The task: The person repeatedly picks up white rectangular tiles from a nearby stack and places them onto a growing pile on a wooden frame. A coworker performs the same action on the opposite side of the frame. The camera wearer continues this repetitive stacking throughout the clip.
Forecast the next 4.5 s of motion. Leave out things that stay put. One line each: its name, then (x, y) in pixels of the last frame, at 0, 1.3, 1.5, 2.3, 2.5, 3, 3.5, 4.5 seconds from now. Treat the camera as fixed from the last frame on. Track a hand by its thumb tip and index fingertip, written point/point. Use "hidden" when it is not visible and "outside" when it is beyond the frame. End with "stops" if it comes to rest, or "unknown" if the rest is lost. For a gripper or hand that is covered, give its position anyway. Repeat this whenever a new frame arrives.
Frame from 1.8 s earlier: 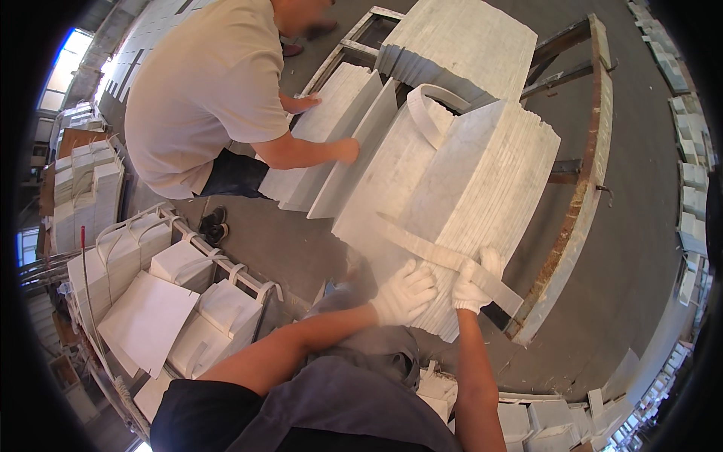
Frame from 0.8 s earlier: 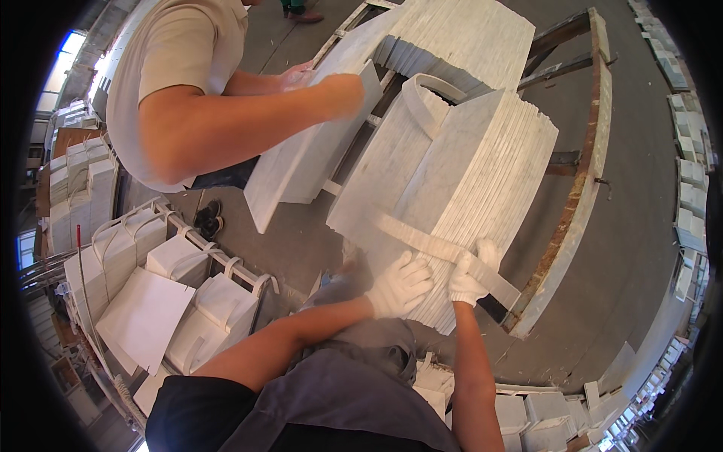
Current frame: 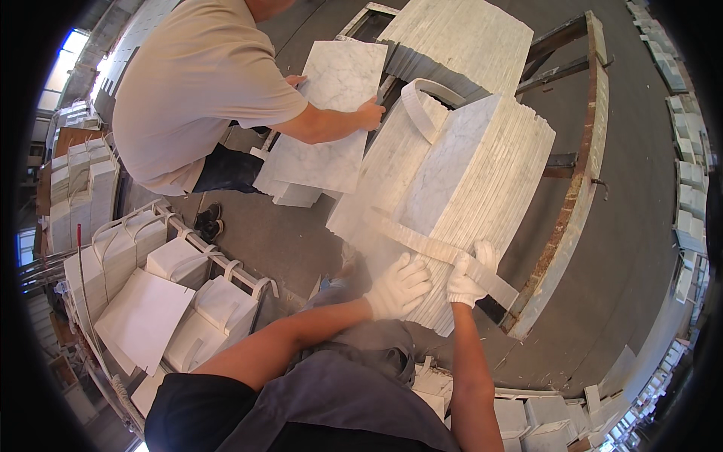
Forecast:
left hand: (423, 298)/(427, 286) (390, 178)/(387, 155) (396, 177)/(394, 151) (417, 257)/(427, 235) (421, 250)/(432, 240) (422, 261)/(431, 245) (436, 260)/(447, 246) (445, 271)/(447, 243)
right hand: (465, 254)/(473, 248) (464, 256)/(477, 246) (464, 257)/(478, 247) (461, 256)/(476, 246) (469, 250)/(484, 243) (484, 253)/(469, 245) (472, 278)/(474, 275) (476, 245)/(492, 234)

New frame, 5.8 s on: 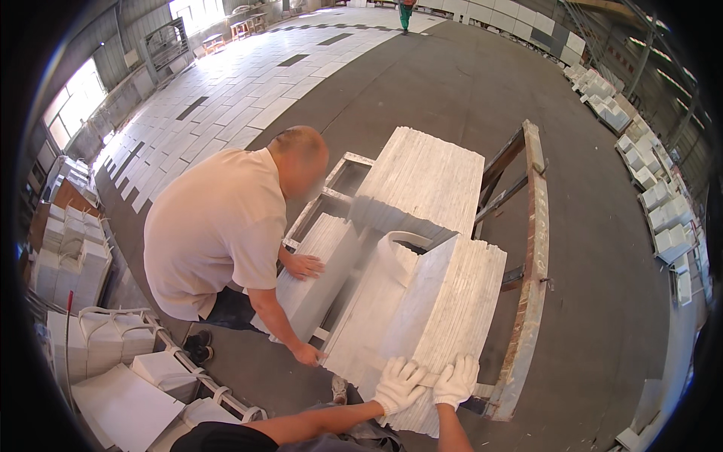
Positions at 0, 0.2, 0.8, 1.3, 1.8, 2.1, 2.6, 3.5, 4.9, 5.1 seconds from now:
left hand: (424, 388)/(425, 369) (423, 388)/(426, 368) (425, 389)/(427, 369) (425, 388)/(423, 370) (425, 388)/(423, 369) (425, 388)/(423, 369) (425, 388)/(423, 370) (425, 388)/(426, 369) (423, 388)/(423, 370) (424, 363)/(423, 349)

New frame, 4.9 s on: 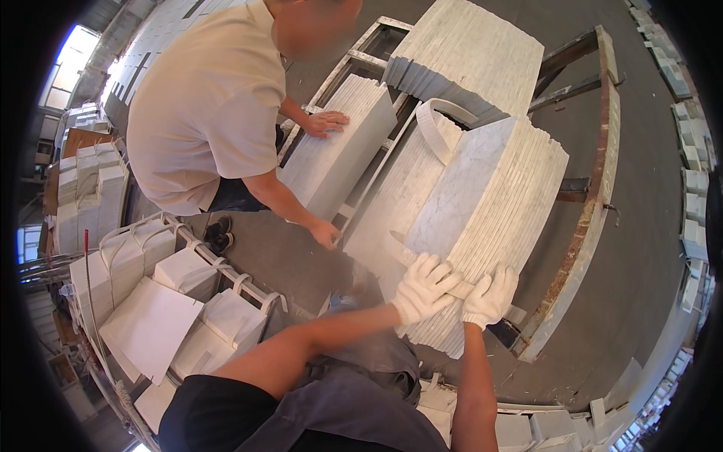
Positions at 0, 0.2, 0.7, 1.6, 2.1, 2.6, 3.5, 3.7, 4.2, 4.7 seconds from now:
white foam strip: (458, 288) (454, 288) (454, 289) (459, 289) (457, 290) (418, 265) stops
left hand: (453, 299)/(457, 277) (459, 267)/(460, 249) (487, 162)/(489, 130) (454, 297)/(460, 275) (463, 290)/(459, 274) stops

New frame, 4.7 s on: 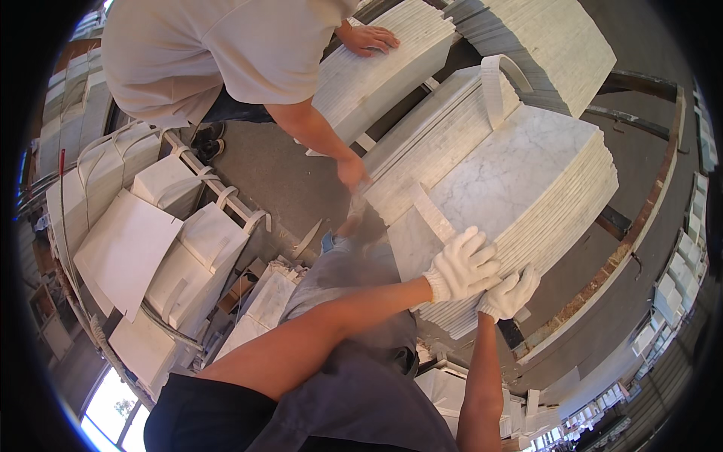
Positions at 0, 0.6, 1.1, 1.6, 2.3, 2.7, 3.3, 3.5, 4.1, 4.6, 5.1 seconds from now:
white foam strip: (445, 232) (445, 232) (468, 273) (458, 279) (458, 275) (465, 276) (470, 278) (469, 274) (467, 266) stops
white foam strip: (490, 66) (490, 66) (490, 66) (467, 72) (517, 65) (564, 82) (600, 162) (611, 170) (598, 165) (591, 184) (589, 179)
left hand: (489, 281)/(489, 267) (492, 279)/(492, 266) (499, 160)/(494, 138) (479, 88)/(452, 76) (520, 110)/(512, 97) (550, 135)/(542, 115) (585, 172)/(602, 153) (594, 168)/(616, 162) (573, 133)/(600, 156) (580, 188)/(602, 186) (576, 193)/(601, 182)
right hand: (516, 274)/(529, 267) (514, 273)/(528, 266) (512, 274)/(524, 267) (501, 282)/(516, 275) (508, 282)/(522, 274) (512, 278)/(526, 273) (511, 278)/(525, 271) (510, 276)/(525, 269) stops

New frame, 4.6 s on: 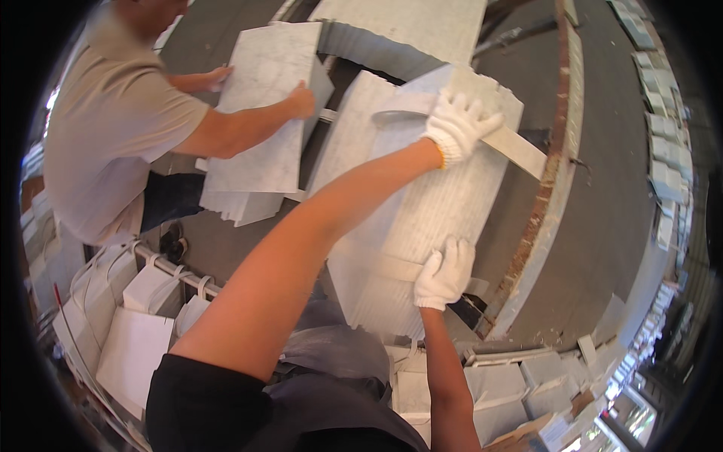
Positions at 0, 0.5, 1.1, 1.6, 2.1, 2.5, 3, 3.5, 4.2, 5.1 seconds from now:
white foam strip: (391, 267) (396, 264) (405, 265) (411, 263) (410, 263) (412, 264) (411, 264) (409, 263) (410, 264) (395, 255)
white foam strip: (474, 121) (468, 117) (451, 114) stops
left hand: (474, 132)/(497, 116) (473, 139)/(490, 112) (422, 259)/(426, 222) (388, 288)/(397, 262) (389, 288)/(400, 260) (388, 286)/(399, 261) (388, 286)/(399, 261) (389, 287)/(398, 261) (387, 286)/(400, 261) (357, 263)/(363, 238)

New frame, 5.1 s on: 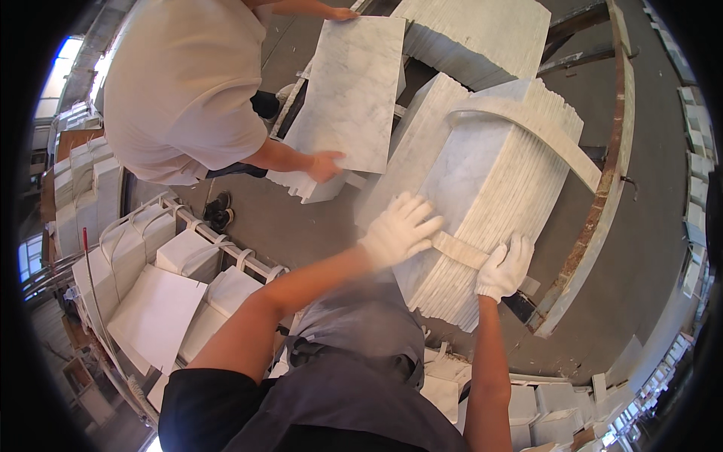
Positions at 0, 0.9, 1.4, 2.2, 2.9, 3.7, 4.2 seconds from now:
left hand: (427, 245)/(437, 222) (265, 228)/(271, 212) (325, 162)/(331, 152) (334, 150)/(346, 127) (330, 166)/(339, 144) (265, 223)/(271, 221) (260, 227)/(267, 217)
right hand: (502, 245)/(515, 234) (498, 262)/(517, 259) (308, 220)/(312, 221) (312, 192)/(307, 192) (315, 199)/(313, 203) (344, 248)/(342, 255) (365, 268)/(360, 272)

